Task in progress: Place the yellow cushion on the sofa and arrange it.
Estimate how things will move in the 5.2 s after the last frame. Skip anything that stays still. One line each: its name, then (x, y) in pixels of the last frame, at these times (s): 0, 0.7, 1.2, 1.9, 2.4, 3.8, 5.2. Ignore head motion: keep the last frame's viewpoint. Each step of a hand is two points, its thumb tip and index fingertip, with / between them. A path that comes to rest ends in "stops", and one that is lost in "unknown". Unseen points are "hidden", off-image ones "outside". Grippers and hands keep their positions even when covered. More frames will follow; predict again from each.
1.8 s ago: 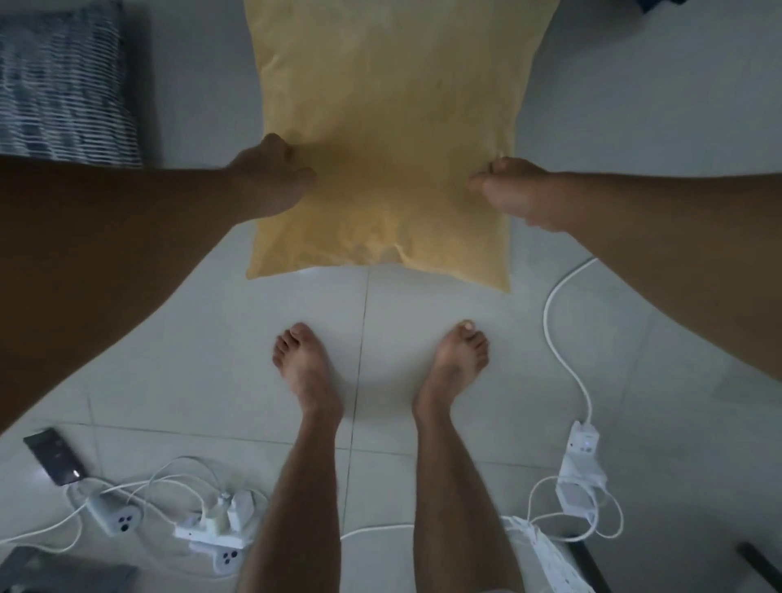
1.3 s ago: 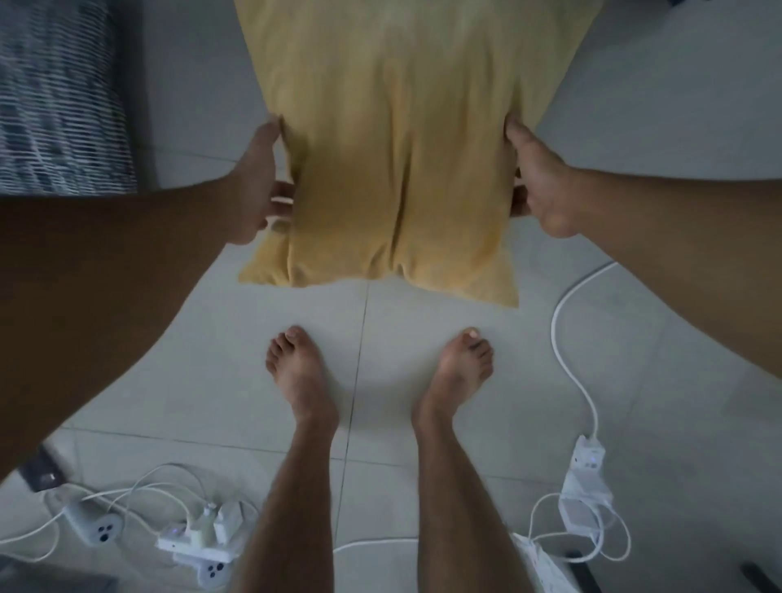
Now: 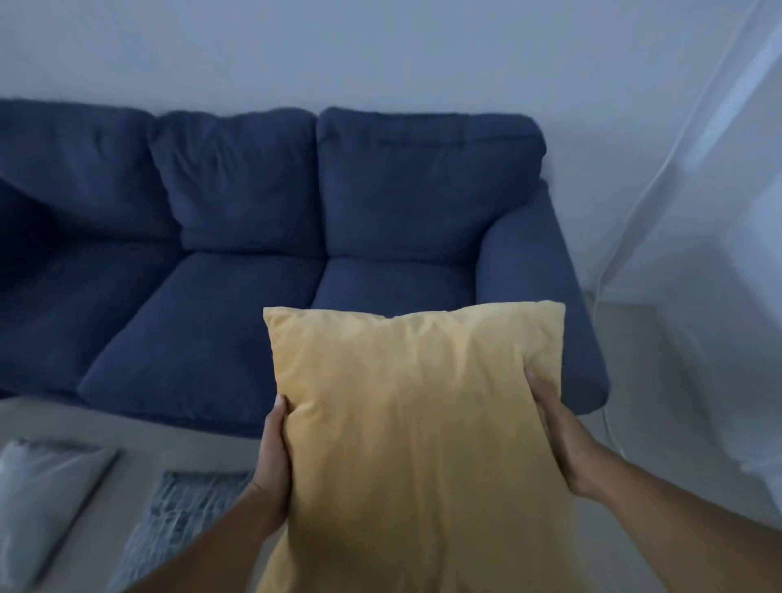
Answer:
yellow cushion: (422, 459) (425, 269) (420, 204) (427, 200) (412, 217) stops
left hand: (283, 394)/(319, 406) (273, 148)/(319, 182) (309, 109)/(341, 132) (360, 146)/(377, 168) (354, 167)/(360, 192) (342, 159)/(337, 165) (406, 244)/(401, 209)
right hand: (519, 372)/(506, 388) (583, 117)/(535, 186) (539, 72)/(518, 133) (503, 128)/(504, 162) (476, 178)/(483, 191) (468, 181)/(485, 182) (408, 239)/(417, 212)

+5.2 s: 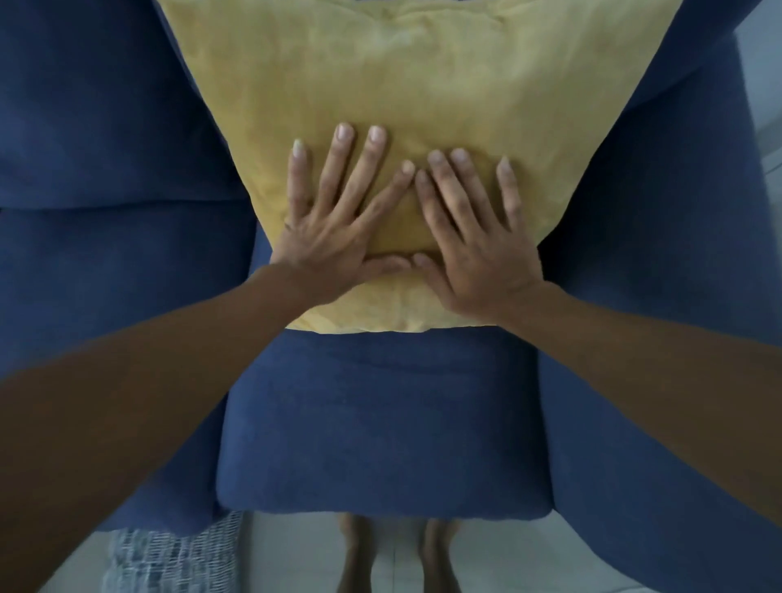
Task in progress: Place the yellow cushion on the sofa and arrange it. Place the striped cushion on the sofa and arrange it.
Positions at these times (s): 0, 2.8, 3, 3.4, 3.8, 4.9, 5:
yellow cushion: (409, 165) (400, 148) (397, 156) (398, 159) (406, 187) stops
right hand: (417, 239)/(438, 164) (638, 2)/(630, 8) (641, 2)/(628, 18) outside/(639, 14) (518, 298)/(529, 296) (222, 587)/(249, 526) outside/(212, 562)

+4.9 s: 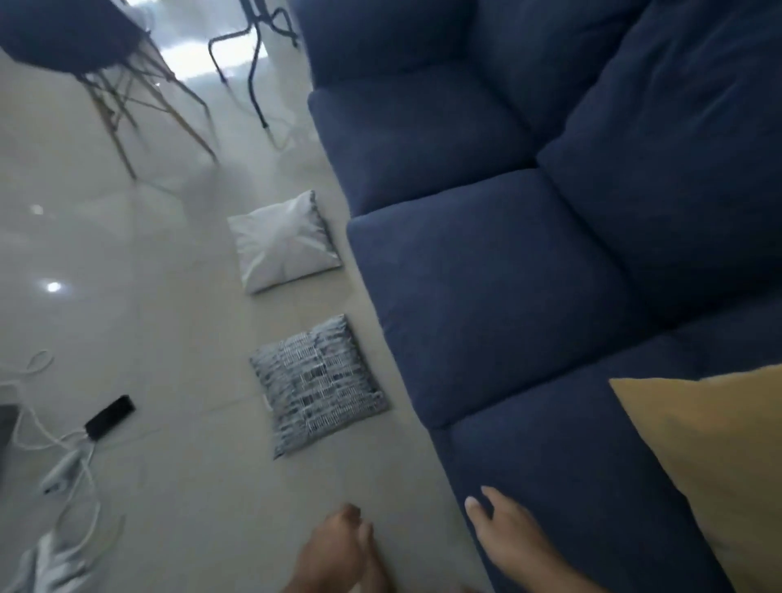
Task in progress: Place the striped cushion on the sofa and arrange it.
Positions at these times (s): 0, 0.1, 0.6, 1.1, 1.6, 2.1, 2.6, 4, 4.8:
striped cushion: (318, 384) (318, 384) (318, 384) (318, 384) (318, 384) (325, 382) (322, 376) (235, 223) (417, 51)
left hand: (370, 515)/(361, 513) (338, 509)/(331, 504) (257, 441)/(253, 440) (256, 372)/(252, 374) (269, 379)/(264, 386) (274, 378)/(273, 393) (265, 354)/(278, 370) (53, 119)/(120, 174) outside
right hand: (470, 489)/(484, 476) (434, 469)/(449, 458) (306, 392)/(328, 382) (298, 347)/(314, 337) (315, 352)/(328, 343) (327, 345)/(351, 341) (304, 334)/(337, 341) (191, 76)/(247, 115) outside

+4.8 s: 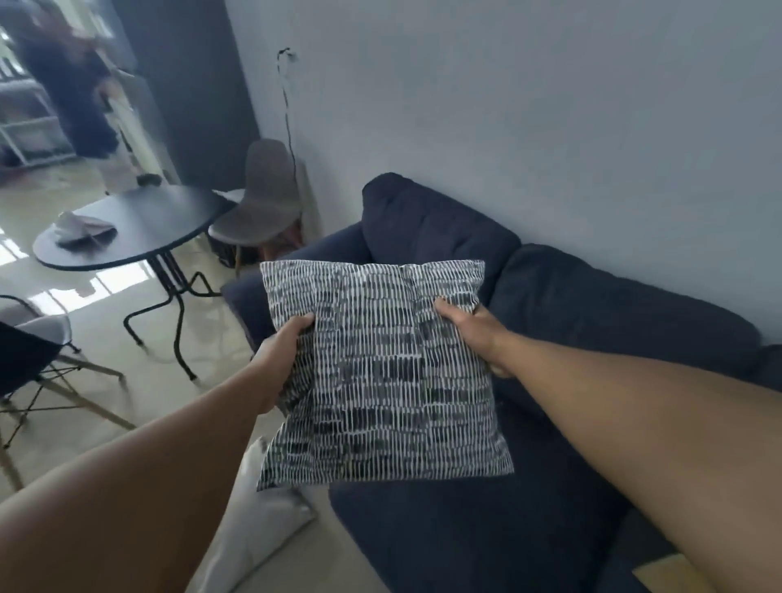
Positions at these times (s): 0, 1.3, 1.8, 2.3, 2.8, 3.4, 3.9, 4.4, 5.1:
striped cushion: (381, 370) (546, 386) (547, 406) (548, 402) (551, 404) (543, 407) (543, 414) (550, 413) (555, 403)
left hand: (308, 311)/(323, 341) (521, 294)/(507, 318) (521, 321)/(511, 339) (522, 327)/(508, 334) (536, 311)/(516, 321) (523, 314)/(518, 319) (501, 351)/(490, 364) (507, 344)/(497, 362) (544, 404)/(554, 373)
right hand: (429, 290)/(444, 298) (621, 347)/(666, 367) (603, 377)/(648, 396) (591, 389)/(633, 413) (623, 380)/(648, 394) (633, 390)/(645, 393) (603, 437)/(597, 451) (612, 448)/(600, 452) (545, 406)/(573, 389)

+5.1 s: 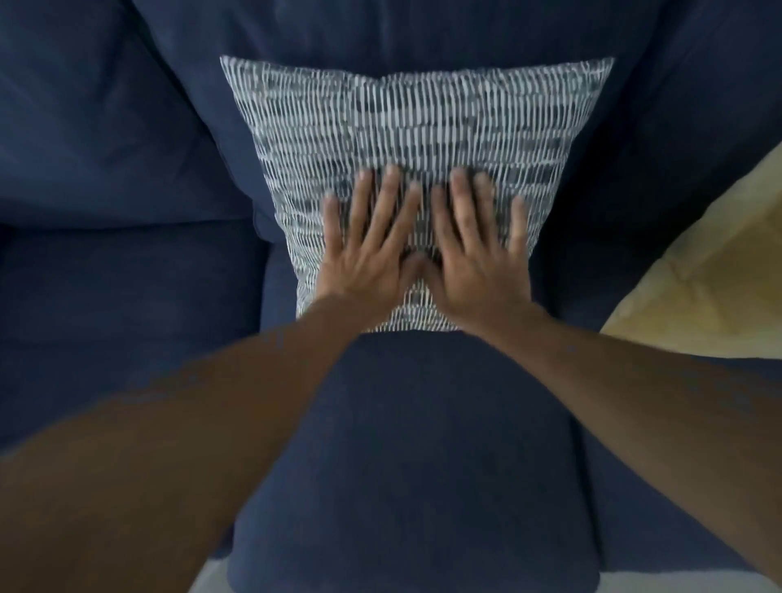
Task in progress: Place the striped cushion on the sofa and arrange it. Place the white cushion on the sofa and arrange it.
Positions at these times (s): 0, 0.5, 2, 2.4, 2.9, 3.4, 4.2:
left hand: (419, 245)/(403, 179) (311, 175)/(273, 112) (296, 451)/(291, 432) outside/(143, 565) outside outside outside
right hand: (423, 247)/(447, 184) (539, 211)/(599, 163) (409, 364)/(423, 349) (226, 472)/(243, 416) outside outside outside

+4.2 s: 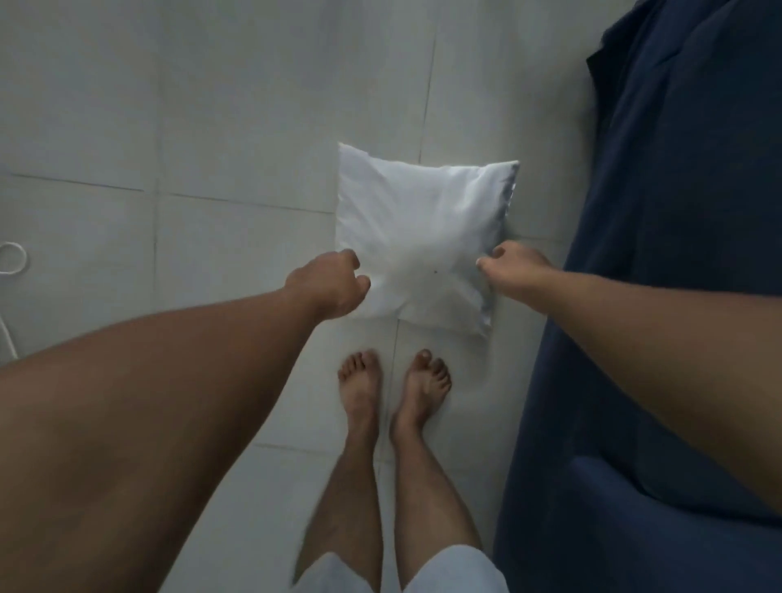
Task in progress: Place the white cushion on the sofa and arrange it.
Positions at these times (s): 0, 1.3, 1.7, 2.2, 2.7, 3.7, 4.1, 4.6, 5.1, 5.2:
white cushion: (419, 242) (414, 253) (436, 158) hidden hidden hidden hidden hidden outside outside
left hand: (366, 275)/(351, 261) (357, 356)/(360, 352) (317, 38)/(332, 102) unknown
right hand: (481, 260)/(492, 268) (474, 200)/(478, 228) (580, 35)/(580, 87) unknown

